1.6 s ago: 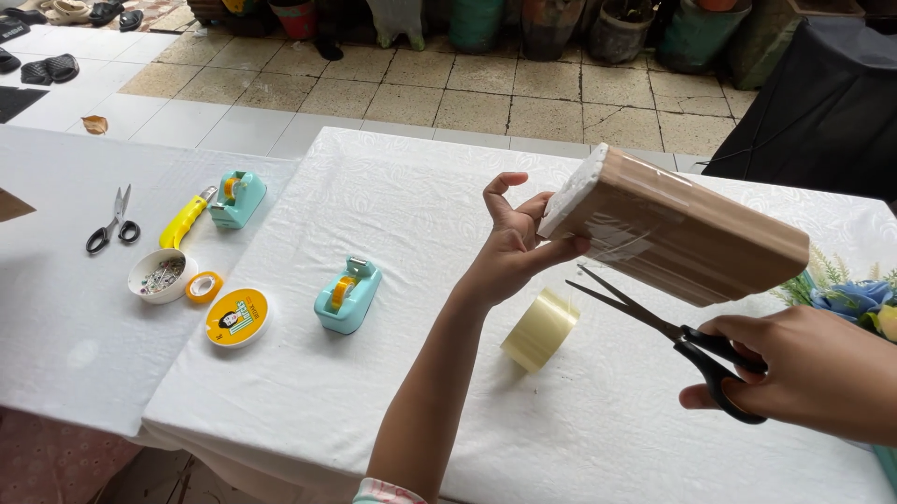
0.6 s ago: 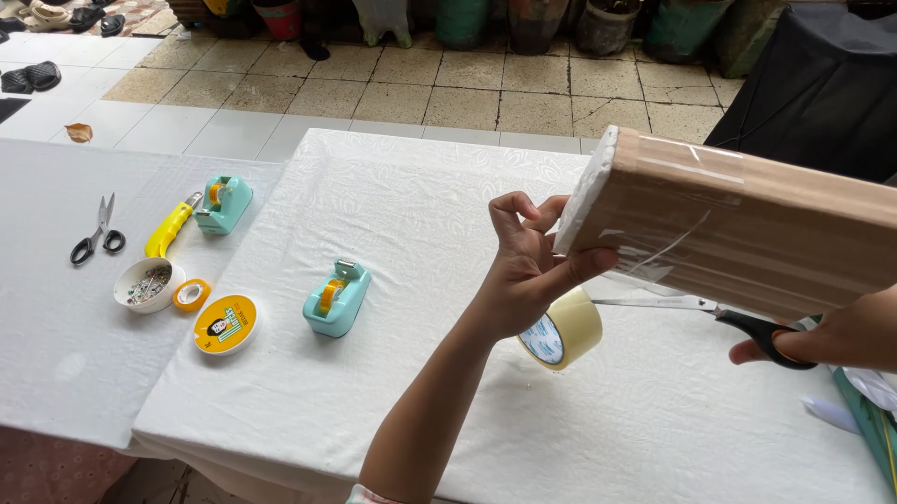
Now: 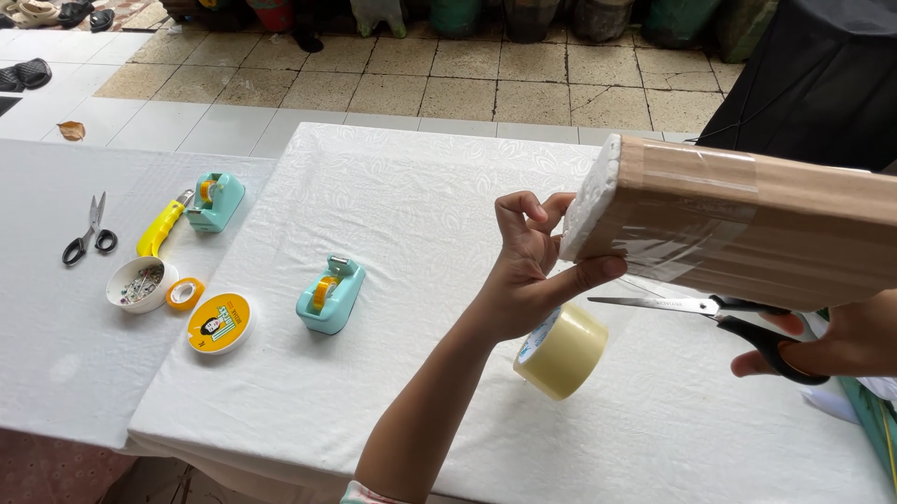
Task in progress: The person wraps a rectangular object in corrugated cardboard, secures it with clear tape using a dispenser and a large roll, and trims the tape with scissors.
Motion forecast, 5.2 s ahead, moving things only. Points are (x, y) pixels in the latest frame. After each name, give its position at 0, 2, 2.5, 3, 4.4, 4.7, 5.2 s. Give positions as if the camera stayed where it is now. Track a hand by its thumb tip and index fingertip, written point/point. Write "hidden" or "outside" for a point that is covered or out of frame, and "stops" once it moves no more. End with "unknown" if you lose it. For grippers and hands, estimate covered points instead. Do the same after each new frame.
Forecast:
cardboard-wrapped foam block: (732, 221) (724, 206) (725, 207) (729, 201) (680, 220) (690, 230) (715, 234)
large clear packing tape roll: (561, 351) (572, 335) (566, 340) (566, 337) (556, 352) (556, 362) (565, 360)
black and orange scissors: (722, 311) hidden hidden (714, 305) (718, 343) (779, 415) (777, 378)
left hand: (608, 270)/(539, 228) (615, 257)/(553, 215) (618, 261)/(555, 216) (602, 245)/(596, 241) (586, 319)/(614, 215) (591, 323)/(626, 231) (606, 328)/(647, 240)

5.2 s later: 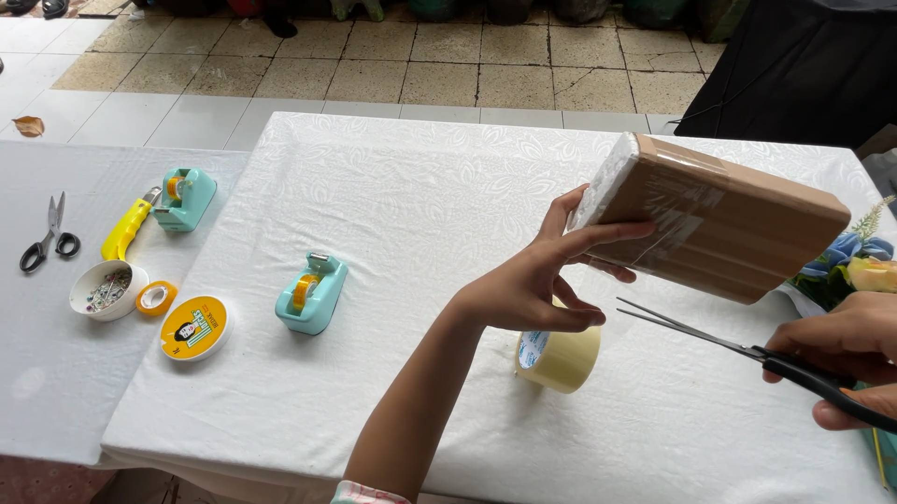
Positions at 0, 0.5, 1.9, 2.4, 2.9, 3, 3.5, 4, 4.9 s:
cardboard-wrapped foam block: (711, 218) (720, 221) (716, 226) (718, 244) (701, 253) (709, 252) (675, 199) (686, 177) (674, 177)
large clear packing tape roll: (558, 354) (561, 362) (557, 363) (551, 367) (550, 366) (551, 368) (546, 355) (550, 339) (639, 369)
black and orange scissors: (768, 360) (727, 343) (699, 335) (694, 348) (690, 356) (722, 351) (719, 352) (735, 347) (735, 347)
left hand: (599, 319)/(640, 228) (607, 325)/(646, 234) (604, 329)/(642, 231) (603, 339)/(644, 241) (600, 339)/(643, 237) (599, 338)/(641, 237) (582, 310)/(606, 204) (605, 306)/(620, 205) (620, 284)/(621, 194)
right hand: (802, 418)/(775, 390) (765, 392)/(721, 361) (734, 380)/(695, 336) (723, 394)/(686, 345) (722, 401)/(676, 356) (756, 403)/(706, 341) (764, 373)/(733, 346) (566, 364)/(555, 352) (658, 364)/(639, 315)

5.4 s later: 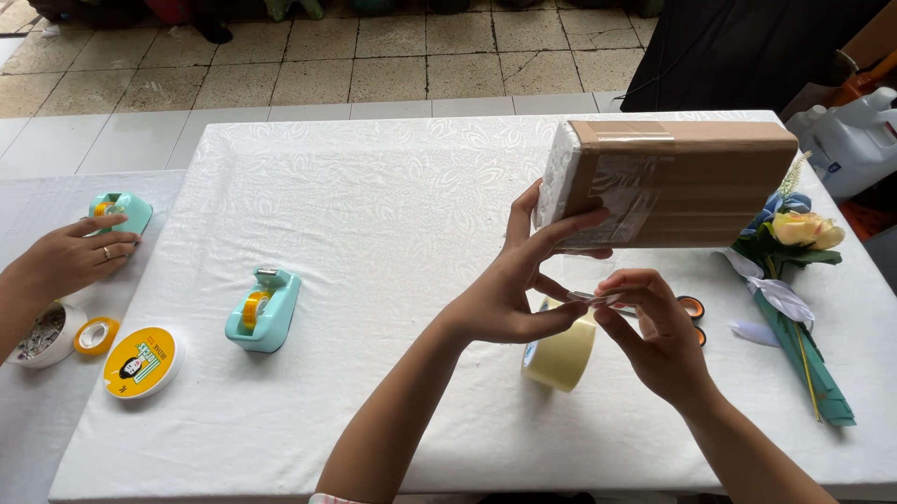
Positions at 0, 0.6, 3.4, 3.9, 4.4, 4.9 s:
cardboard-wrapped foam block: (664, 183) (762, 234) (500, 97) (576, 111) (603, 136) (550, 231)
large clear packing tape roll: (559, 349) (607, 348) hidden outside hidden hidden
left hand: (582, 307)/(598, 220) (604, 367)/(655, 286) (432, 326)/(384, 193) (468, 337)/(452, 216) (513, 305)/(504, 196) (502, 288)/(496, 227)
right hand: (601, 314)/(596, 293) (657, 319)/(650, 316) unknown

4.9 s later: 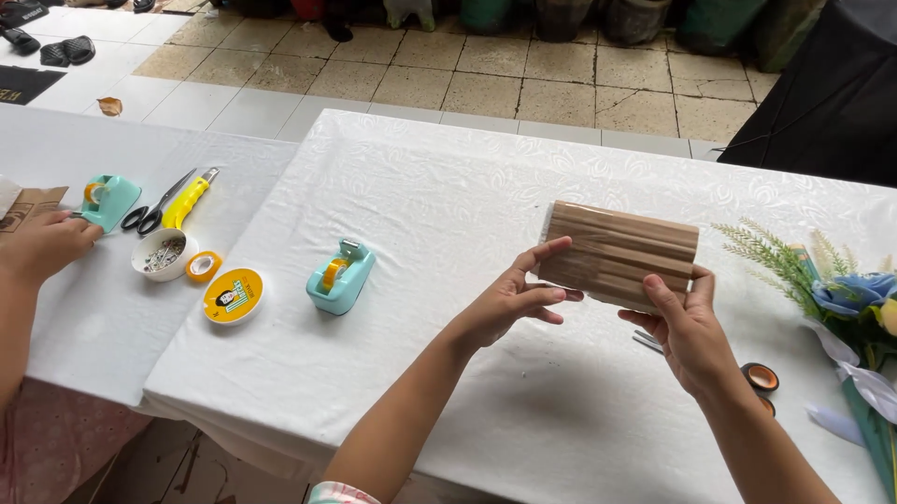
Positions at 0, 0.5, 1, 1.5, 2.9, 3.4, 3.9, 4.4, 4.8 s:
cardboard-wrapped foam block: (621, 255) (605, 274) (600, 286) (581, 297) (585, 278) (578, 278) (574, 268) (566, 269) (565, 270)
large clear packing tape roll: hidden hidden hidden hidden hidden hidden hidden (620, 348) (585, 330)
left hand: (563, 296)/(569, 240) (572, 296)/(550, 242) (569, 296)/(549, 240) (562, 284)/(538, 269) (555, 301)/(560, 261) (553, 299)/(554, 259) (547, 294)/(549, 254) (537, 291)/(539, 253) (528, 296)/(540, 258)
right hand: (653, 280)/(663, 261) (644, 289)/(629, 290) (642, 300)/(619, 317) (639, 307)/(601, 332) unknown

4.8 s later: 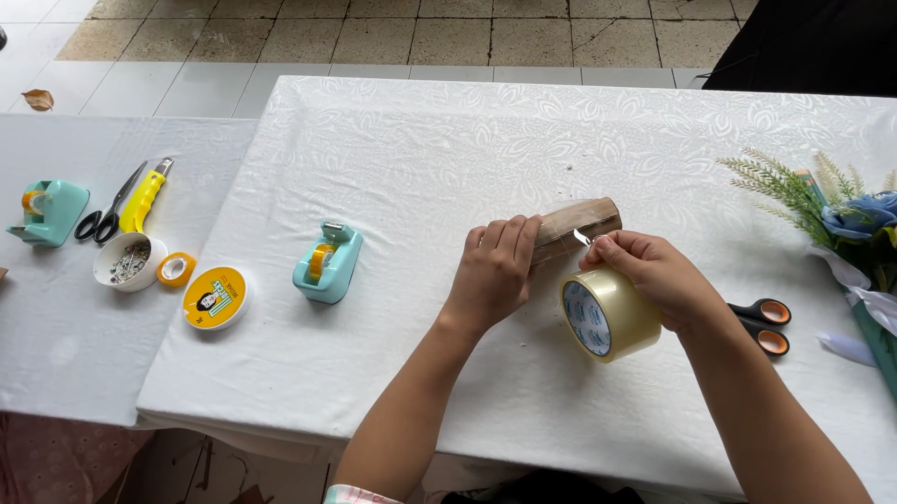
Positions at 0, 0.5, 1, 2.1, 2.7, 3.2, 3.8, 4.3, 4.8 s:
cardboard-wrapped foam block: (565, 231) (565, 231) (567, 231) (568, 232) (559, 197) (554, 197) (520, 182) (535, 198) (553, 222)
large clear packing tape roll: (611, 311) (605, 311) (601, 311) (593, 311) (570, 281) (568, 287) (573, 262) (600, 254) (609, 255)
left hand: (527, 263)/(537, 222) (533, 262)/(540, 216) (536, 260)/(547, 222) (528, 261)/(548, 221) (545, 242)/(565, 224) (530, 235)/(559, 216) (496, 223)/(484, 186) (527, 239)/(504, 200) (543, 247)/(514, 196)
right hand: (599, 240)/(589, 261) (592, 239)/(582, 260) (587, 241)/(580, 261) (572, 261)/(570, 265) (595, 262)/(679, 217) (657, 195)/(686, 181) (596, 281)/(594, 278) (597, 260)/(616, 261) (597, 248)/(614, 255)

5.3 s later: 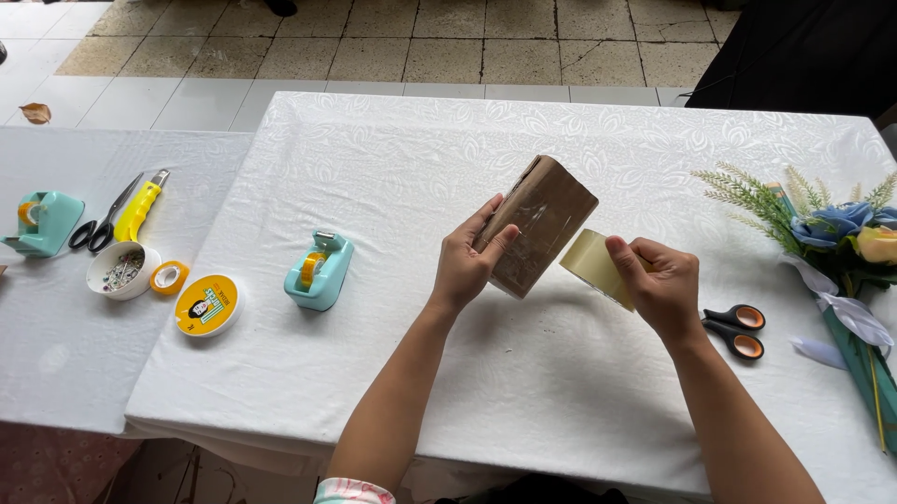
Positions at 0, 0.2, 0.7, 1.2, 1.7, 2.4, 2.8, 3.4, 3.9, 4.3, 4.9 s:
cardboard-wrapped foam block: (535, 225) (537, 227) (543, 237) (516, 273) (522, 278) (552, 240) (554, 228) (557, 242) (533, 222) (492, 209) (499, 214)
large clear packing tape roll: (600, 267) (597, 267) (597, 280) (573, 299) (608, 296) (607, 282) (616, 275) (617, 280) (582, 288) (552, 301) (548, 291)
left hand: (520, 231)/(504, 199) (515, 225)/(501, 197) (503, 226)/(499, 197) (506, 243)/(499, 241) (511, 218)/(510, 234) (566, 300)/(518, 221) (555, 296)/(527, 208) (541, 270)/(519, 235) (517, 249)/(481, 222) (469, 223)/(436, 205) (468, 214)/(443, 208)
right hand: (615, 244)/(617, 273) (609, 244)/(610, 272) (602, 246)/(605, 271) (562, 276)/(570, 270) (611, 297)/(609, 292) (608, 260)/(605, 263) (630, 265)/(616, 251) (636, 263)/(617, 258) (594, 289)/(582, 279) (573, 314)/(572, 310) (561, 297)/(564, 304)

